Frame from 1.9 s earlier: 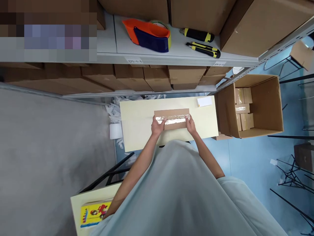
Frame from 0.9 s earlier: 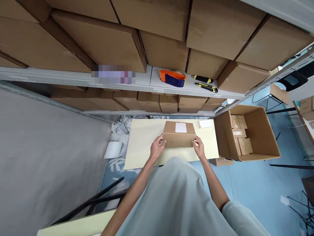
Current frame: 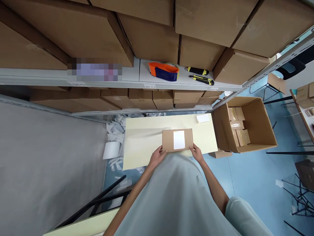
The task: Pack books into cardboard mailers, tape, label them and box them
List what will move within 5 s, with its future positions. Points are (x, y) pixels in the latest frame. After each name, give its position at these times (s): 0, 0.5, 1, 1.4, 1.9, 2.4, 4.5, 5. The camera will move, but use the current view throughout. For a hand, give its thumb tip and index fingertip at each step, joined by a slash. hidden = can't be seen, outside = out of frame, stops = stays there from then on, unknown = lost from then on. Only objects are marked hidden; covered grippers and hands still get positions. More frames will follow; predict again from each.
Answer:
small brown cardboard mailer: (178, 140) (191, 134) (170, 135) stops
white shipping label: (203, 118) (203, 118) (203, 118) (203, 118) (203, 118) (203, 118) (210, 124) (218, 129)
left hand: (168, 150)/(166, 145) (178, 146)/(176, 138) (157, 146)/(158, 142) (155, 147)/(155, 141) (180, 136)/(181, 132) (195, 136)/(194, 133) (205, 126)/(204, 118) (211, 126)/(208, 122)
right hand: (190, 146)/(189, 143) (206, 141)/(204, 142) (183, 141)/(183, 136) (184, 142)/(186, 138) (203, 133)/(202, 129) (199, 122)/(197, 118) (217, 125)/(214, 127) (224, 132)/(221, 133)

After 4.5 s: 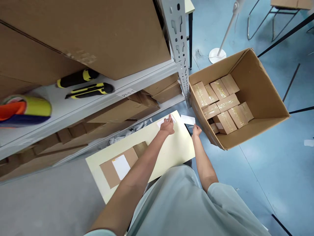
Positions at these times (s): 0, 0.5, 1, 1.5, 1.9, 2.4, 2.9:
white shipping label: (188, 120) (194, 129) (148, 155) (98, 195) (80, 220) (78, 211) (94, 201)
left hand: (175, 132)/(173, 120) (177, 133)/(175, 127) (131, 179)/(142, 165) (68, 223)/(86, 208) outside/(45, 229) outside outside
right hand: (195, 121)/(192, 124) (198, 135)/(196, 136) (139, 176)/(138, 174) (86, 211)/(89, 208) outside/(63, 227) outside/(66, 215) (74, 217)/(92, 197)

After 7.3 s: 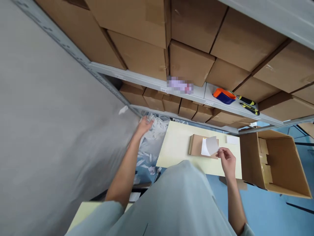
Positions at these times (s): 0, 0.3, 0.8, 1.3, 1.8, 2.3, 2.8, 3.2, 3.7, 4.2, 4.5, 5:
white shipping label: (212, 145) (211, 142) (215, 145) (224, 149) (224, 153) (212, 148) (207, 144) stops
left hand: (157, 118)/(152, 117) (203, 146)/(203, 147) (214, 147)/(210, 148) (223, 152)/(218, 152) (223, 156)/(219, 157) (209, 149)/(206, 151) (204, 145)/(202, 146) stops
right hand: (220, 148)/(218, 150) (215, 149)/(212, 149) (212, 158)/(210, 158) (230, 149)/(227, 150) (228, 154)/(225, 155) (216, 149)/(215, 150) (213, 146)/(211, 147) (212, 146)/(211, 147) stops

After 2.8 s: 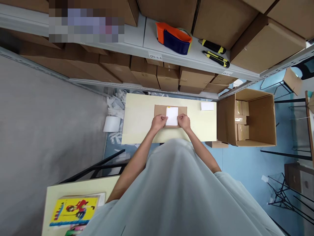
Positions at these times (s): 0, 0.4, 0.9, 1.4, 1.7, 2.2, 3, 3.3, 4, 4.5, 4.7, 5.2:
left hand: (167, 117)/(167, 119) (167, 117)/(167, 119) (167, 117)/(166, 119) (167, 117)/(166, 119) (167, 117)/(166, 119) (168, 117)/(166, 120) (169, 121)/(166, 120) (169, 122)/(166, 120) (168, 123)/(166, 121) (168, 126)/(166, 122) (171, 126)/(166, 121) (168, 115)/(166, 119)
right hand: (179, 117)/(177, 118) (178, 117)/(177, 118) (178, 116)/(177, 118) (178, 116)/(177, 118) (177, 116)/(177, 118) (176, 116)/(177, 119) (174, 119)/(177, 119) (175, 120)/(178, 119) (176, 123)/(178, 121) (176, 125)/(178, 122) (175, 124)/(178, 121) (175, 115)/(177, 119)

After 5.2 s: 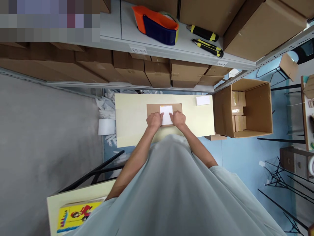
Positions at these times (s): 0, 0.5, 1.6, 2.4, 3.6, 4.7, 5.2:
left hand: (163, 113)/(160, 118) (164, 124)/(161, 120) (165, 123)/(161, 119) (162, 116)/(160, 117) (154, 126)/(151, 123) stops
right hand: (170, 113)/(172, 117) (169, 122)/(173, 119) (169, 122)/(173, 120) (170, 116)/(173, 118) (181, 123)/(181, 122) stops

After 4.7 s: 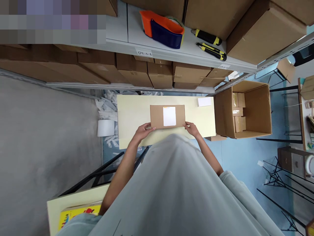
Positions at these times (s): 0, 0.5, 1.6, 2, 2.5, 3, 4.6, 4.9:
small brown cardboard mailer: (168, 117) (168, 117) (167, 117) (176, 121) (221, 128) (262, 124) (234, 97) (238, 97)
white shipping label: (169, 116) (169, 116) (170, 116) (178, 120) (218, 127) (255, 122) hidden hidden
left hand: (157, 128)/(155, 123) (157, 128)/(155, 124) (156, 128)/(155, 120) (161, 129)/(161, 120) (203, 127)/(201, 119) (245, 120)/(238, 115) (226, 95)/(227, 90) (229, 108)/(228, 106)
right hand: (183, 124)/(181, 124) (184, 124)/(181, 123) (183, 124)/(181, 121) (190, 132)/(187, 129) (227, 145)/(219, 139) (261, 140)/(256, 136) (229, 100)/(229, 102) (234, 105)/(230, 107)

